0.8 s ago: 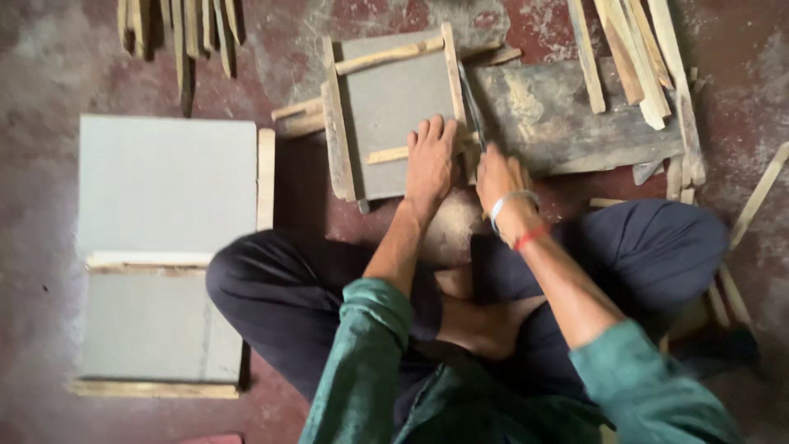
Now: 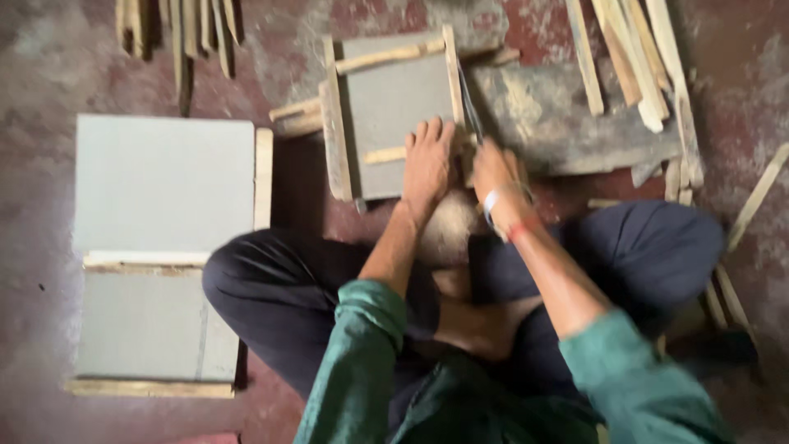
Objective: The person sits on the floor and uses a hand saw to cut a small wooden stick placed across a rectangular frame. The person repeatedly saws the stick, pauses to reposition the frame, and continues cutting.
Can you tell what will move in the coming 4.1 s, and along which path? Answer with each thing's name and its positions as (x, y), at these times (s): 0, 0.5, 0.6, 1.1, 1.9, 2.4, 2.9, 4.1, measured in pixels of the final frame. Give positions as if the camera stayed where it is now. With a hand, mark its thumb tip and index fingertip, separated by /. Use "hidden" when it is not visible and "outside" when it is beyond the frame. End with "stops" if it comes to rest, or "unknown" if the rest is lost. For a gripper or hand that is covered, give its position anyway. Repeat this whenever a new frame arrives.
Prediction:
hand saw with wooden handle: (478, 136) (481, 159) (481, 146) (476, 148) (484, 172) (485, 189) (479, 181) (538, 191)
right hand: (479, 174)/(483, 167) (484, 179)/(488, 177) (484, 183)/(487, 178) (483, 178)/(487, 179) (485, 197)/(487, 194) (482, 198)/(486, 195) (482, 163)/(482, 160) (513, 223)/(524, 194)

